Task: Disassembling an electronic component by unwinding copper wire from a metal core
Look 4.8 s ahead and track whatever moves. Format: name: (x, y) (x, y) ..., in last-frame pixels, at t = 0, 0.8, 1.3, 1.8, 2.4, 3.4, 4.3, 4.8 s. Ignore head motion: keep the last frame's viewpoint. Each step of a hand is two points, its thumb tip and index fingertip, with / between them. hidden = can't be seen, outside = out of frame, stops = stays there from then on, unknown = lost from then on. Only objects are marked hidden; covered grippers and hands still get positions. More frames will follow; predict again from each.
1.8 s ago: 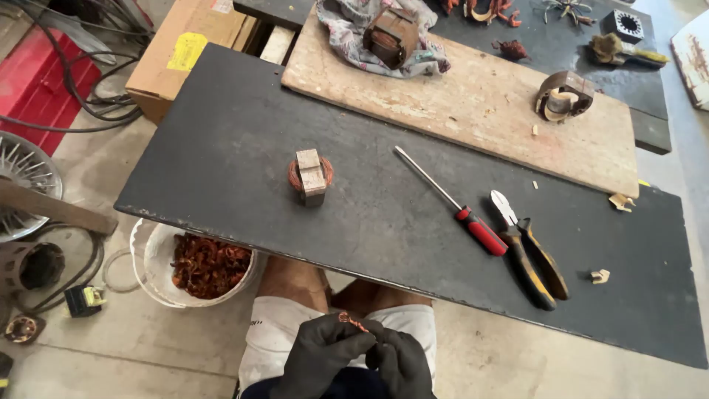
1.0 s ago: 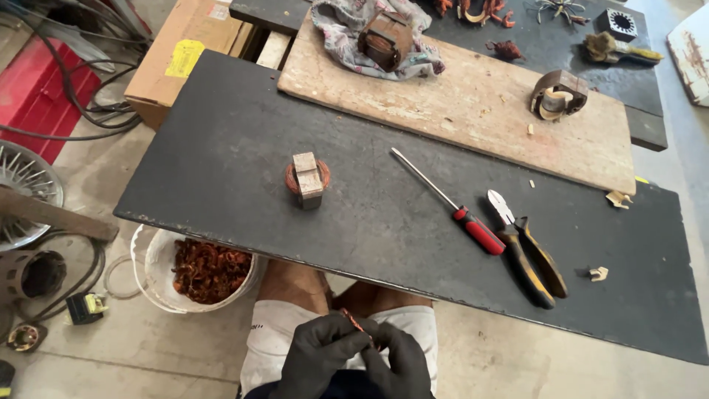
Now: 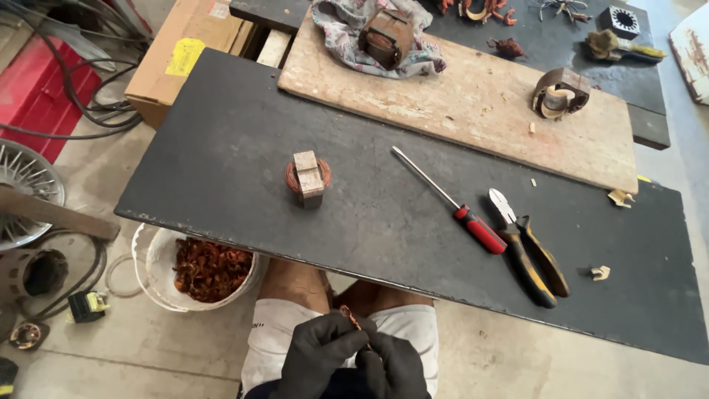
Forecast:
twisted copper wire bundle: (357, 325) (361, 329) (360, 323) (360, 324) (359, 330) (362, 341) (363, 338) (367, 335)
left hand: (360, 340)/(352, 349) (359, 340)/(370, 330) (360, 332)/(356, 343) (357, 332)/(358, 340) (360, 342)/(370, 329) (357, 345)/(366, 336) (358, 342)/(371, 335) (359, 337)/(370, 329)
right hand: (368, 360)/(354, 330) (366, 359)/(365, 327) (370, 349)/(370, 324) (365, 351)/(365, 331) (380, 347)/(367, 374) (381, 351)/(385, 395) (379, 350)/(386, 389) (384, 337)/(396, 380)

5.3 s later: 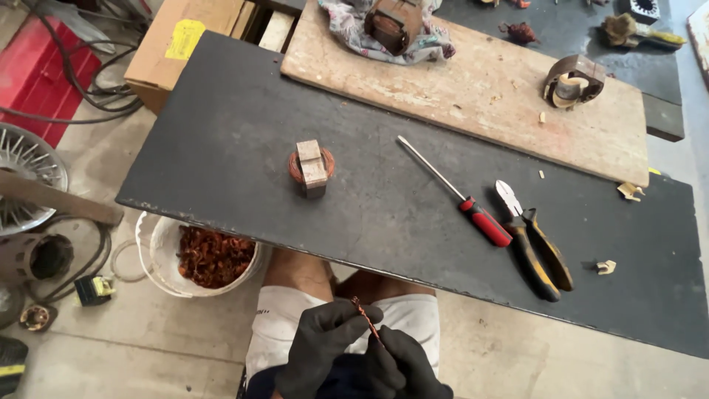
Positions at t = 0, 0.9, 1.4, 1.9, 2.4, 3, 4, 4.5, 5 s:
left hand: (363, 324)/(375, 317) (364, 328)/(376, 319) (359, 326)/(367, 318) (361, 326)/(371, 316) (359, 327)/(370, 316) (363, 332)/(373, 325) (359, 326)/(364, 322) (360, 331)/(367, 322) (357, 334)/(369, 301)
right hand: (388, 333)/(396, 368) (390, 339)/(388, 379) (372, 348)/(370, 331) (373, 353)/(368, 336) (377, 350)/(367, 335) (366, 361)/(362, 347) (380, 340)/(362, 316) (388, 340)/(377, 368) (385, 350)/(373, 359)

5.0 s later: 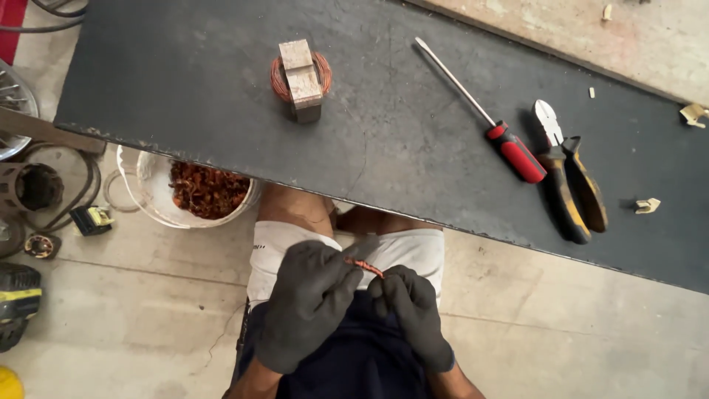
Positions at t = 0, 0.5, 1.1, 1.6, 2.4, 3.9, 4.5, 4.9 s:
twisted copper wire bundle: (369, 268) (373, 301) (381, 289) (388, 287) (391, 253) (383, 260) (378, 309) (383, 300)
left hand: (360, 275)/(374, 240) (357, 283)/(358, 273) (355, 294)/(357, 287) (354, 311)/(357, 307) (354, 317)/(354, 317) (353, 311)/(357, 307) (350, 297)/(347, 287) (357, 316)/(361, 307)
right hand: (390, 281)/(377, 290) (400, 312)/(403, 306) (401, 298)/(403, 310) (414, 292)/(416, 307) (415, 271)/(407, 291) (408, 283)/(412, 293) (398, 324)/(421, 326) (394, 310)/(422, 313)

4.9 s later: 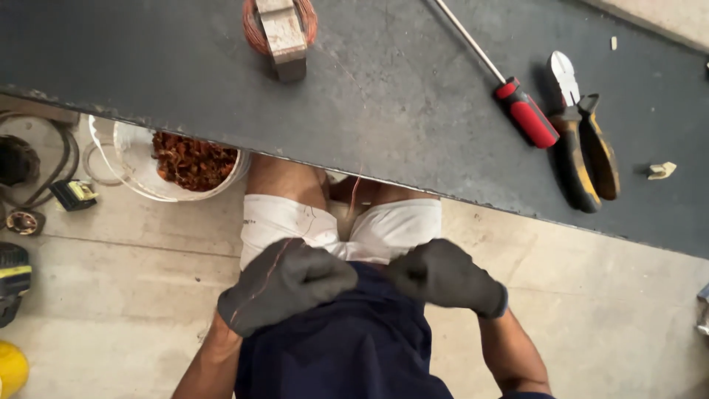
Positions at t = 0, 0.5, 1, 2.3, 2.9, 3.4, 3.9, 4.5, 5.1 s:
twisted copper wire bundle: (379, 267) (391, 220) (353, 299) (397, 212) (390, 231) (356, 293) (363, 298) (377, 246) (391, 212)
left hand: (350, 288)/(354, 278) (333, 258)/(341, 207) (347, 248)/(336, 244) (346, 271)/(363, 236) (354, 264)/(362, 220) (335, 260)/(340, 193) (350, 264)/(350, 202) (359, 269)/(363, 211) (340, 267)/(355, 211)
right hand: (390, 278)/(419, 280) (403, 247)/(386, 258) (382, 308)/(405, 308) (407, 237)/(402, 258) (407, 255)/(416, 262) (388, 304)/(392, 298) (400, 299)/(395, 297) (399, 265)/(412, 267) (408, 238)/(410, 245)

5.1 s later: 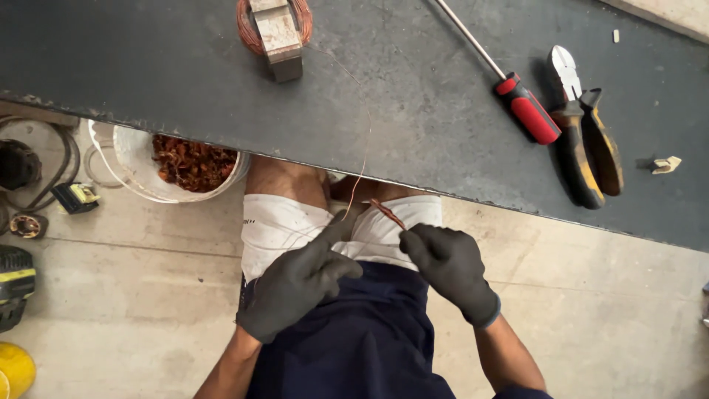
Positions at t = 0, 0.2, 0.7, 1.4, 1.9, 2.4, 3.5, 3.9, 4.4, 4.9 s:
twisted copper wire bundle: (389, 215) (369, 314) (391, 223) (427, 318) (418, 314) (484, 345) outside outside outside (533, 365)
left hand: (338, 271)/(352, 215) (339, 263)/(337, 204) (343, 278)/(343, 214) (346, 263)/(368, 231) (169, 297)/(274, 266) outside (279, 232)/(283, 209) (119, 254)/(123, 239) (69, 289)/(27, 262) outside
right hand: (406, 241)/(408, 248) (416, 306)/(399, 307) (405, 252)/(406, 270) (431, 319)/(419, 323) (418, 316)/(416, 326) (481, 367)/(462, 361) outside/(542, 394) outside outside (525, 392)/(512, 380)

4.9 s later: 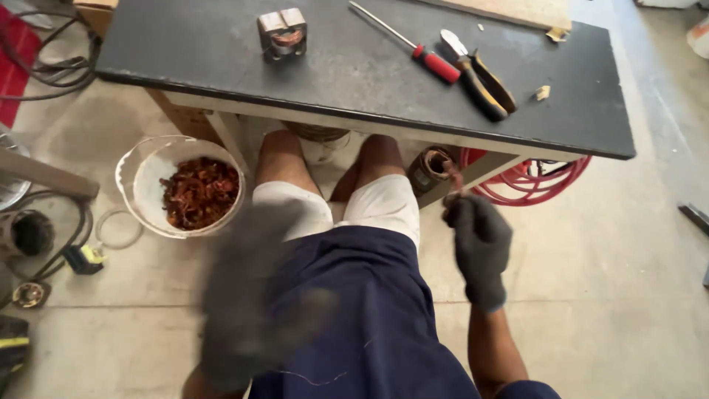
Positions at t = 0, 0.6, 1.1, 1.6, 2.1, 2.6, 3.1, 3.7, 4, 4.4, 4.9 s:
twisted copper wire bundle: (455, 177) (427, 233) (407, 267) (395, 327) (374, 298) (371, 266) (383, 253) (368, 274) (364, 294) (439, 196) (402, 161)
left hand: (333, 291)/(294, 216) (377, 238)/(376, 247) (373, 243)/(374, 249) (369, 243)/(359, 254) (357, 228)/(346, 232) (361, 238)/(350, 243) (366, 238)/(345, 244) (308, 191)/(303, 197) (323, 175)/(313, 182) (336, 260)/(345, 252) (347, 268)/(340, 279)
right hand: (460, 204)/(450, 201) (422, 236)/(420, 256) (445, 272)/(434, 281) (422, 323)/(445, 322) (409, 299)/(424, 298) (401, 274)/(408, 264) (399, 259)/(422, 255) (403, 275)/(403, 269) (404, 284)/(376, 276) (438, 215)/(437, 229) (417, 183)/(404, 193)

